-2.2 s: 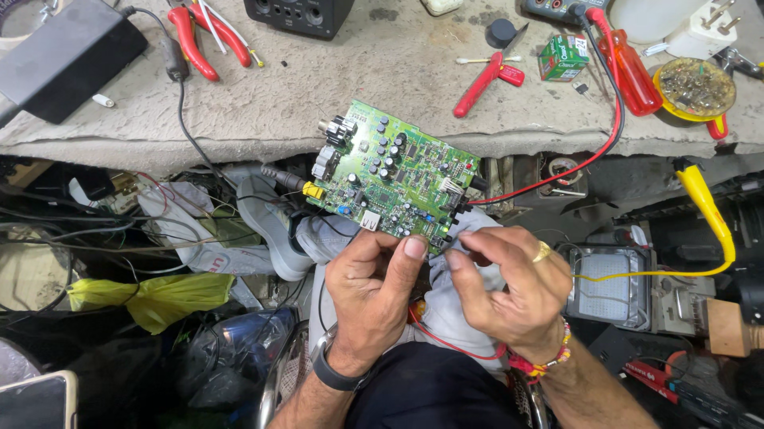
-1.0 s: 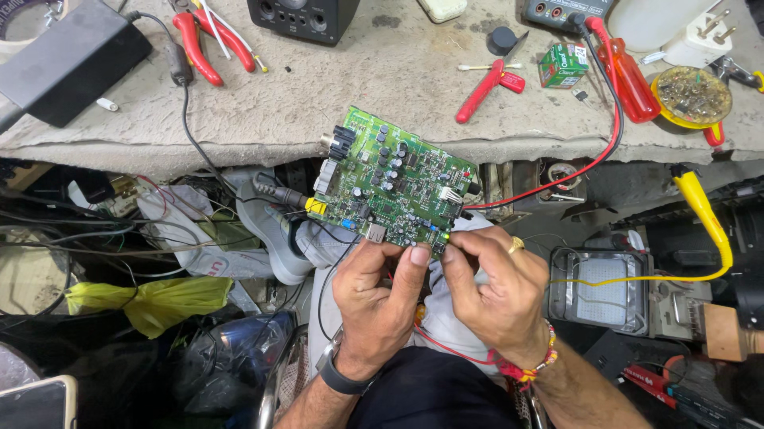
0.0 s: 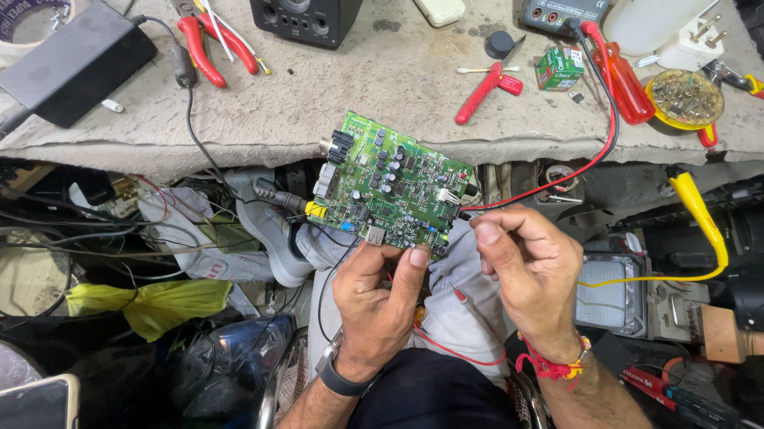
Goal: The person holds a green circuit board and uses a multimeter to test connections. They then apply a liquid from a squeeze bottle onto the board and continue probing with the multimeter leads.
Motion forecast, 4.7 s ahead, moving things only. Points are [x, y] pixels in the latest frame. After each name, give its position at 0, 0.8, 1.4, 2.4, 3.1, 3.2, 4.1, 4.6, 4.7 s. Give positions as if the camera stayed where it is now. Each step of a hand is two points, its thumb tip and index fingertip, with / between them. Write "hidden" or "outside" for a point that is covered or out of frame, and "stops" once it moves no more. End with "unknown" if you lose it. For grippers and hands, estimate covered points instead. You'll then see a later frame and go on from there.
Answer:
green circuit board: [395, 189] [394, 190] [393, 192] [390, 177] [346, 202] [327, 242] [241, 313] outside outside
bunch of red and black wires: hidden hidden hidden hidden hidden hidden hidden [315, 196] [328, 210]
left hand: [423, 251]/[413, 256] [422, 252]/[414, 256] [421, 255]/[414, 262] [419, 244]/[414, 247] [336, 266]/[345, 287] [307, 316]/[326, 323] outside/[181, 392] outside/[170, 395] [139, 396]/[186, 365]
right hand: [486, 227]/[478, 226] [454, 247]/[450, 250] [449, 251]/[446, 251] [470, 238]/[507, 202] [455, 126]/[467, 102] [463, 124]/[478, 102] [323, 225]/[321, 224] [362, 191]/[384, 198] [391, 212]/[405, 215]

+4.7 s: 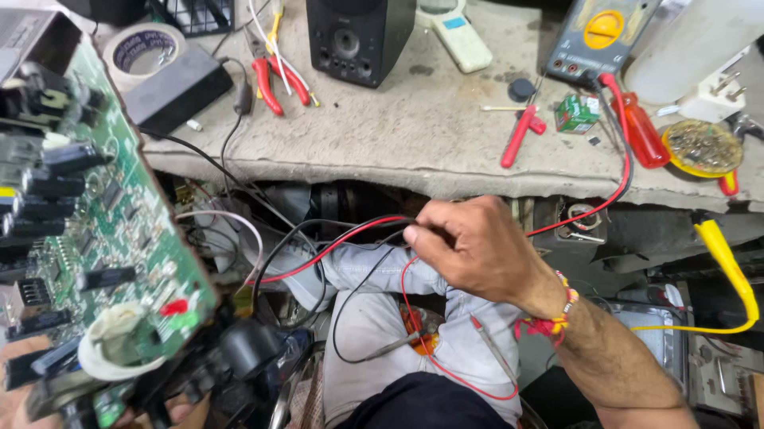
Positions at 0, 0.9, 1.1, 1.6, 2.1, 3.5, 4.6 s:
green circuit board: [98, 238] [446, 114] [430, 121] [424, 136] [420, 136] [421, 138] [428, 140]
bunch of red and black wires: [358, 228] [491, 57] [488, 75] [462, 80] stops
thin pink wire: hidden hidden hidden hidden hidden [395, 174] [363, 174]
left hand: [199, 346]/[232, 333] [440, 162]/[429, 184] [420, 165]/[413, 189] [421, 174]/[417, 194] [421, 173]/[421, 193] [387, 185]/[380, 180] [342, 189]/[336, 189]
right hand: [413, 236]/[425, 241] [527, 133]/[576, 85] [530, 130]/[539, 111] [564, 119]/[612, 42] [446, 202]/[490, 156] [446, 203]/[483, 176] [470, 169]/[477, 163]

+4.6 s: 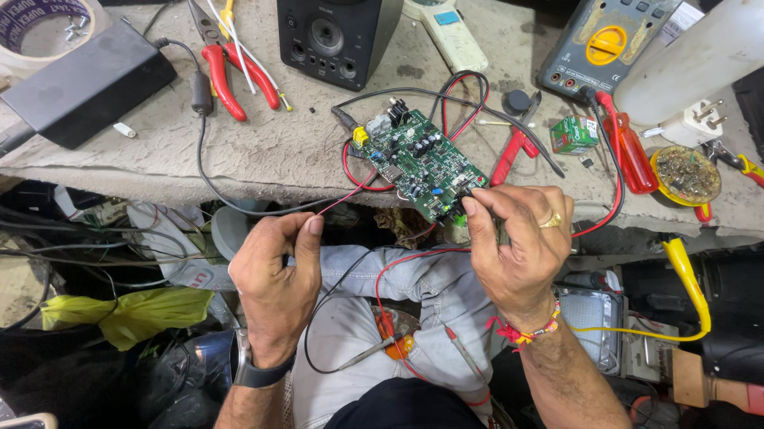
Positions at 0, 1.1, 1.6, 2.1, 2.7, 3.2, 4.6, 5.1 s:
thin pink wire: [341, 199] [347, 203] [348, 203] [352, 203] [374, 211] stops
left hand: [317, 218]/[308, 218] [318, 220]/[314, 228] [322, 220]/[316, 224] [328, 224]/[322, 223] [359, 242]/[354, 237] [359, 240]/[351, 235] [317, 221]/[306, 206] [320, 216]/[309, 201]

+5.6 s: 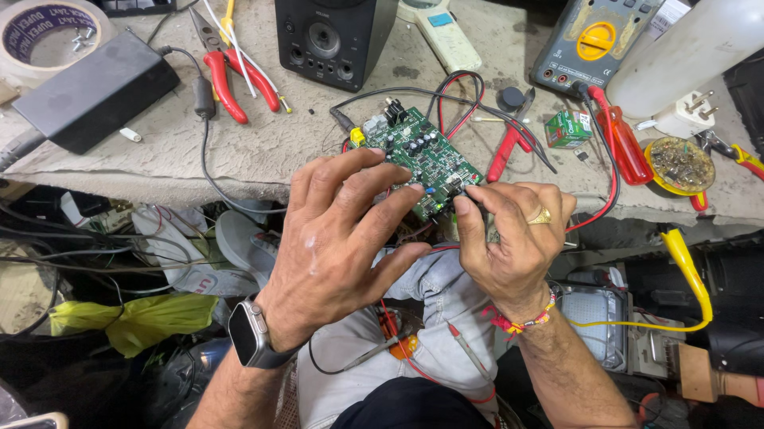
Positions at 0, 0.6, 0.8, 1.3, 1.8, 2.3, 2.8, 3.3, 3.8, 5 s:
green circuit board: [419, 158] [429, 146] [461, 143] [457, 138] [445, 145] [420, 136] [408, 154] [389, 125] [397, 105] [396, 90]
white plastic squeeze bottle: [685, 60] [685, 60] [685, 60] [685, 60] [685, 60] [723, 4] hidden hidden outside outside
left hand: [423, 249]/[417, 189] [419, 200]/[431, 173] [437, 166]/[442, 139] [436, 159]/[434, 134] [422, 160]/[416, 137] [385, 130]/[377, 112] [360, 107]/[367, 94] [364, 59]/[373, 63] [370, 47]/[371, 53] [376, 11]/[379, 27]
right hand: [457, 196]/[471, 189] [472, 168]/[484, 167] [499, 131]/[514, 127] [487, 121]/[499, 109] outside [677, 34]/outside [715, 29]/outside outside outside outside

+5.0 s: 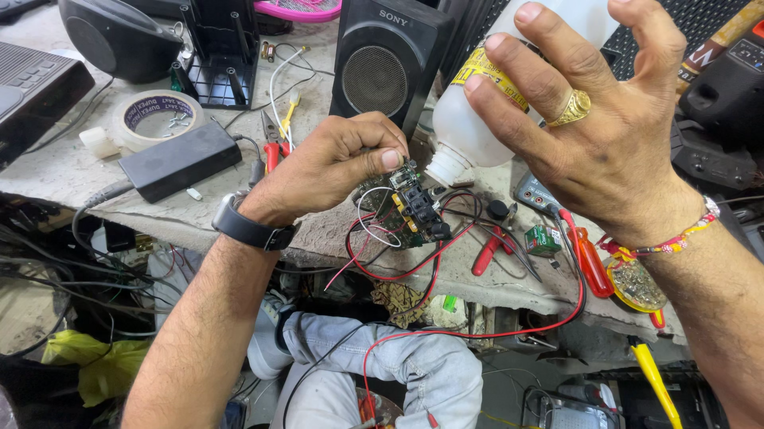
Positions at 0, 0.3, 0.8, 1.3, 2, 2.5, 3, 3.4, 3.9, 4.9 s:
green circuit board: [408, 207] [410, 204] [413, 203] [416, 203] [416, 205] [418, 206] [414, 207] [421, 212] [422, 231] [436, 251]
white plastic squeeze bottle: [516, 77] [512, 80] [515, 81] [514, 82] [514, 85] [515, 87] [532, 102] [702, 185] [638, 203] [638, 203]
left hand: [401, 158]/[402, 166] [404, 155]/[405, 161] [410, 154]/[410, 163] [411, 154]/[411, 162] [412, 156]/[413, 162] [414, 156]/[414, 162] [410, 156]/[409, 162] [428, 161]/[426, 168] [450, 191]/[441, 191] [452, 197]/[463, 167]
right hand: [524, 114]/[494, 98] [514, 116]/[485, 101] [504, 106]/[479, 88] [501, 105]/[478, 89] [505, 109]/[482, 95] [504, 111]/[483, 96] [530, 132]/[539, 73] [680, 185]/[724, 157] unknown

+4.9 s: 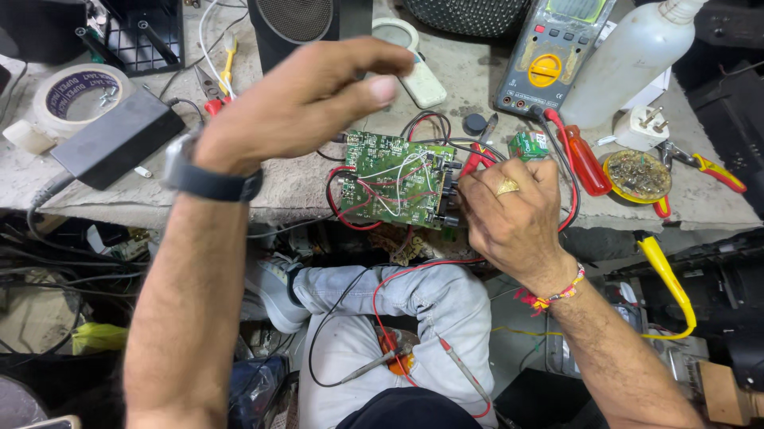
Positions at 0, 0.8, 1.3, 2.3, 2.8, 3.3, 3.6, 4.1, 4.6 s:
green circuit board: [399, 181] [399, 190] [385, 190] [381, 189] stops
left hand: [390, 113]/[402, 74] [386, 238]/[355, 105] [372, 237]/[327, 84] stops
right hand: [462, 200]/[462, 182] [456, 201]/[464, 189] [446, 214]/[450, 204] [446, 211]/[450, 200] stops

